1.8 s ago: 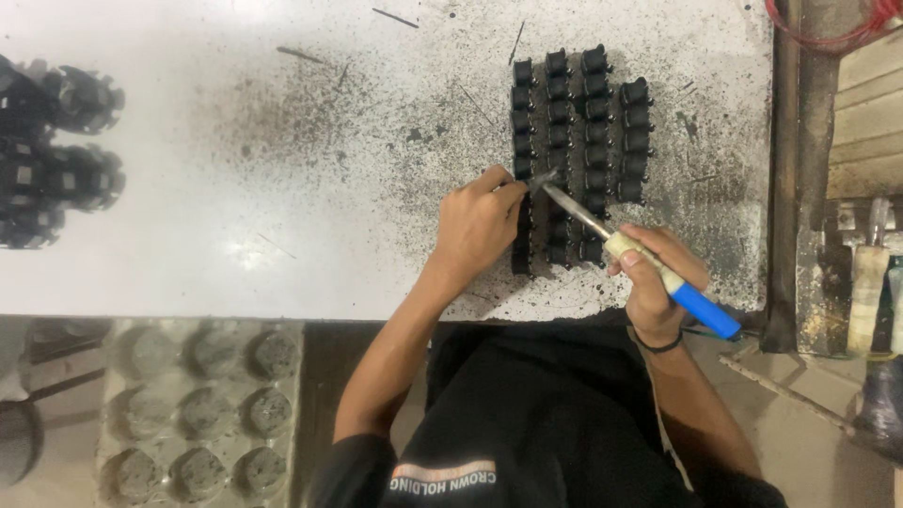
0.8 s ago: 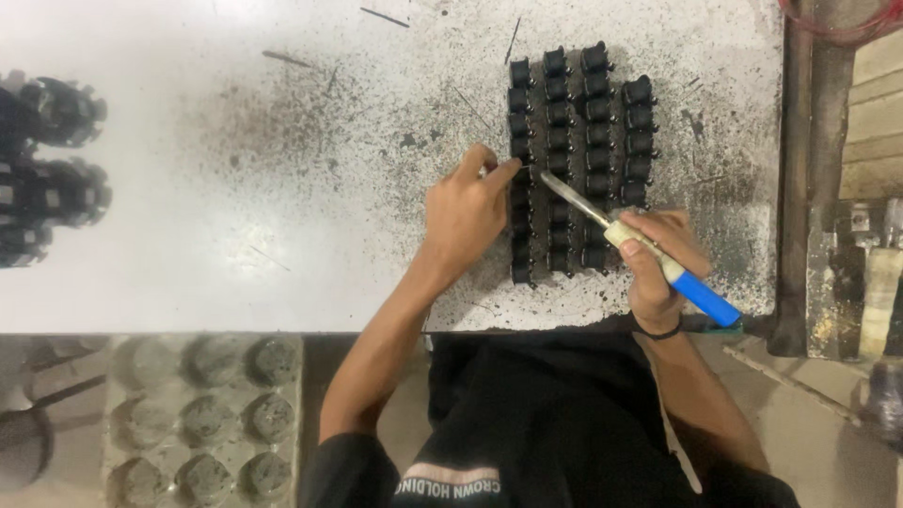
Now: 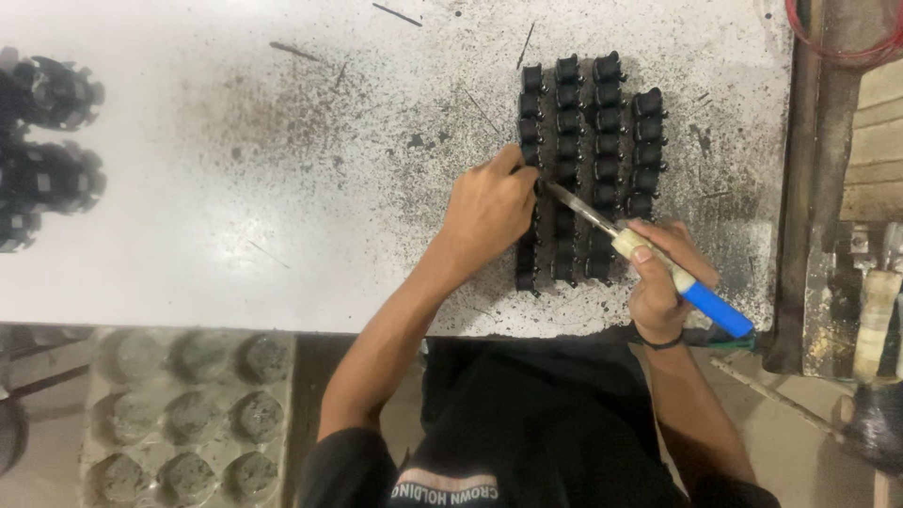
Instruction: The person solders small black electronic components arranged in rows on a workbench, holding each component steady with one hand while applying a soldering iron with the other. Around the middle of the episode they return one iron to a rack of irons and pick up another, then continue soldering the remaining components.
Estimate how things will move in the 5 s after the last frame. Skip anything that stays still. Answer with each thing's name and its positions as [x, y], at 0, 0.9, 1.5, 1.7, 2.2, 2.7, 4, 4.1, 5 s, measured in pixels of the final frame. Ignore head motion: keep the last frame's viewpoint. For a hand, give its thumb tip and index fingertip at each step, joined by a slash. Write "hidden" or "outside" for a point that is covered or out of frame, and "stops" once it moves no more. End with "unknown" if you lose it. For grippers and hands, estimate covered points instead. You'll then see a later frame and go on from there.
soldering iron with blue and cream handle: [646, 255] [680, 245] [646, 228] [644, 225] [651, 227] [643, 227] [651, 188] stops
left hand: [521, 186]/[528, 183] [533, 176]/[534, 172] [514, 169]/[531, 152] [524, 161]/[534, 154] [521, 165]/[527, 160] [521, 161]/[532, 151] [522, 128]/[530, 125] [521, 130]/[528, 125] [528, 136]/[525, 138]
right hand: [641, 251]/[635, 223] [682, 244]/[677, 211] [640, 224]/[640, 200] [639, 222]/[640, 196] [645, 220]/[644, 197] [640, 220]/[640, 194] [643, 187]/[642, 162] stops

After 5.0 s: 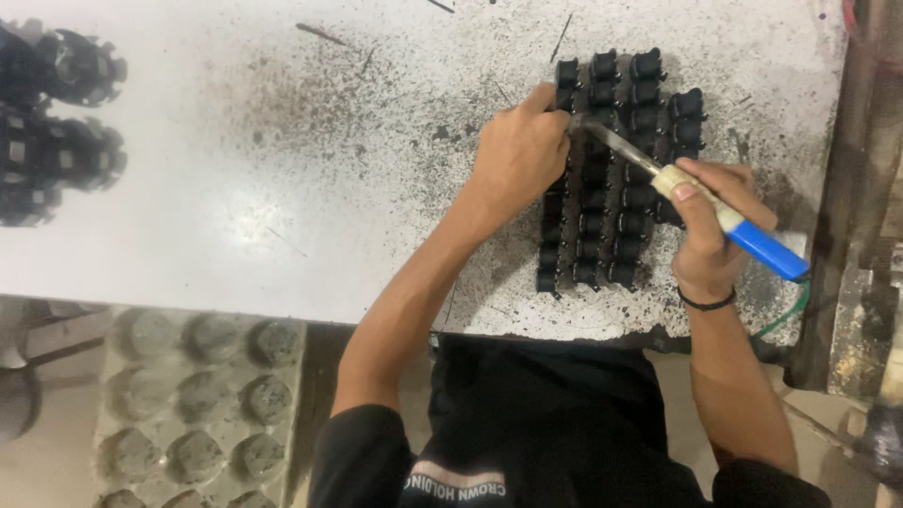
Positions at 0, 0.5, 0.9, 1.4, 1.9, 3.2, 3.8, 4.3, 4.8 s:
soldering iron with blue and cream handle: [691, 195] [687, 197] [737, 175] [689, 171] [687, 165] [714, 133] [692, 140] [700, 134] [688, 135]
left hand: [557, 133]/[554, 135] [552, 129]/[553, 126] [573, 112]/[577, 115] [543, 103]/[562, 93] [558, 99]/[563, 100] [584, 23]/[590, 19] [558, 64]/[571, 61] [566, 64]/[564, 69] [566, 58]/[572, 59]
right hand: [682, 193]/[681, 173] [675, 194]/[679, 175] [723, 171]/[729, 157] [679, 164]/[682, 139] [680, 156]/[681, 136] [704, 119]/[707, 93] [681, 132]/[683, 108] [688, 121]/[687, 100] [677, 128]/[681, 103]

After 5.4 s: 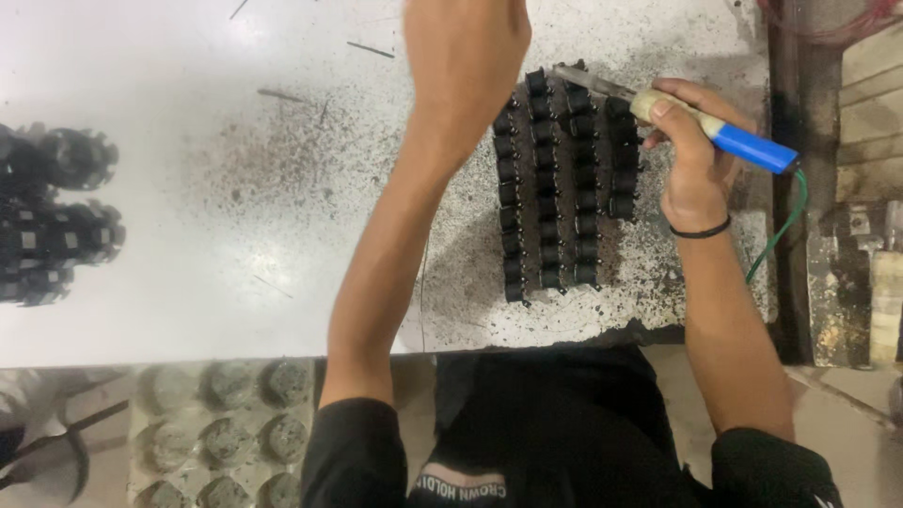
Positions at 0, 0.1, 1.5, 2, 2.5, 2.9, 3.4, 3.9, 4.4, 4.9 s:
soldering iron with blue and cream handle: [670, 114] [667, 116] [663, 121] [692, 144] [668, 148] [674, 148] [668, 150] [671, 150] [673, 183] [672, 175]
right hand: [662, 101]/[658, 80] [660, 101]/[653, 79] [653, 103]/[646, 80] [679, 125]/[673, 100] [659, 134]/[650, 113] [666, 133]/[656, 113] [664, 136]/[656, 114] [665, 137]/[655, 117] [669, 170]/[663, 147] [664, 168]/[653, 147]

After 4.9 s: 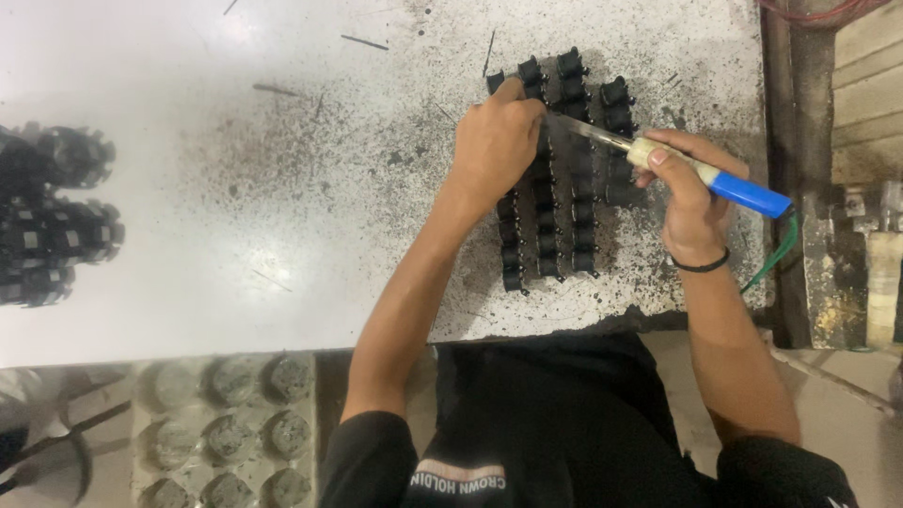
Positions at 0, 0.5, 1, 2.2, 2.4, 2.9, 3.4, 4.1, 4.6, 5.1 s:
soldering iron with blue and cream handle: [667, 161] [665, 165] [666, 166] [666, 201] [671, 202] [663, 202] [691, 213] [666, 233] [667, 233] [673, 229]
left hand: [536, 116]/[537, 120] [533, 121]/[537, 121] [535, 116]/[539, 111] [534, 149]/[540, 145] [537, 151]/[539, 148] [536, 145]/[542, 144] [527, 144]/[526, 140] [537, 173]/[545, 165] stops
right hand: [660, 154]/[648, 133] [663, 154]/[655, 133] [657, 159]/[650, 135] [662, 194]/[652, 173] [667, 194]/[658, 173] [664, 194]/[657, 172] [683, 205]/[677, 182] [666, 224]/[657, 203] [663, 224]/[657, 205] [667, 224]/[663, 200]

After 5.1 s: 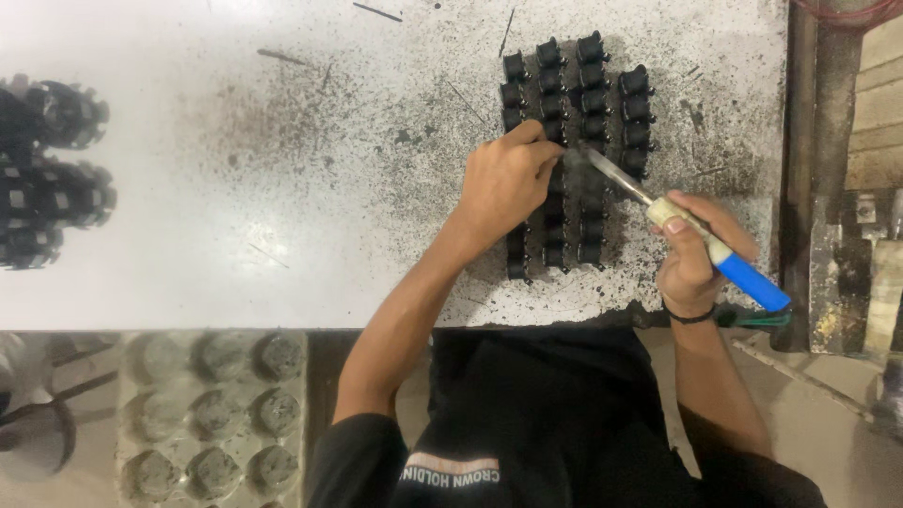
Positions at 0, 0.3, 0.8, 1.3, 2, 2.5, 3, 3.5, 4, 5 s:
soldering iron with blue and cream handle: [681, 227] [674, 229] [679, 262] [673, 259] [675, 258] [672, 264] [668, 269] [675, 266] [670, 265] [686, 285]
left hand: [550, 158]/[555, 154] [549, 158]/[552, 152] [542, 186]/[552, 174] [544, 191]/[554, 182] [544, 189]/[555, 178] [544, 187]/[554, 178] [548, 187]/[557, 180] [546, 192]/[557, 180] [544, 191]/[557, 180] [540, 196]/[547, 184]
right hand: [676, 222]/[674, 197] [668, 221]/[665, 198] [679, 260]/[674, 231] [673, 255]/[666, 228] [670, 260]/[669, 229] [658, 261]/[661, 230] [650, 265]/[654, 236] [658, 263]/[662, 237] [654, 266]/[659, 236] [678, 286]/[680, 255]

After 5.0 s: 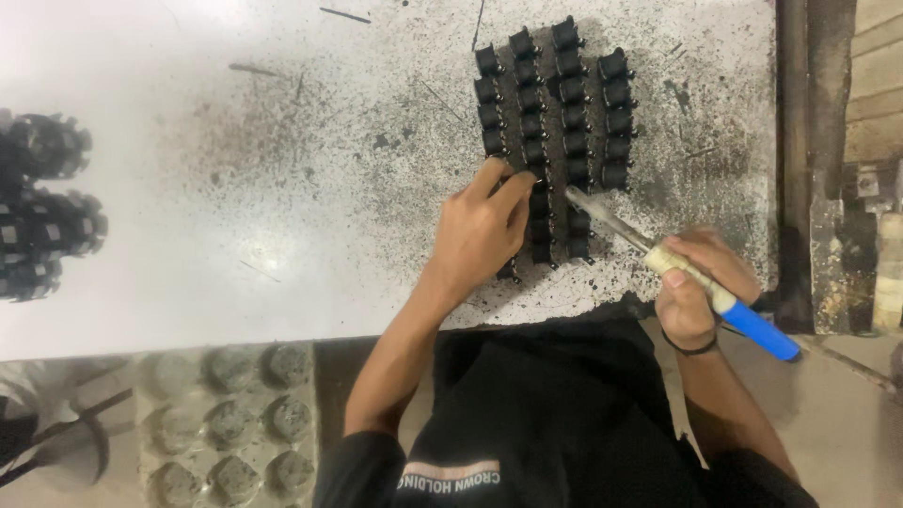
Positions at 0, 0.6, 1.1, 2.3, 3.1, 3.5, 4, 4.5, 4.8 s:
soldering iron with blue and cream handle: [681, 272] [670, 279] [673, 275] [707, 271] [667, 280] [666, 281] [705, 281] [675, 283] [670, 280]
left hand: [525, 192]/[530, 179] [536, 211]/[543, 201] [535, 210]/[545, 199] [534, 205]/[537, 198] [530, 211]/[537, 198] stops
right hand: [672, 274]/[674, 242] [667, 273]/[658, 245] [668, 269]/[657, 245] [696, 265]/[689, 237] [658, 277]/[657, 246] [657, 273]/[655, 245] [700, 278]/[697, 251] [666, 279]/[661, 250] [658, 274]/[657, 244]

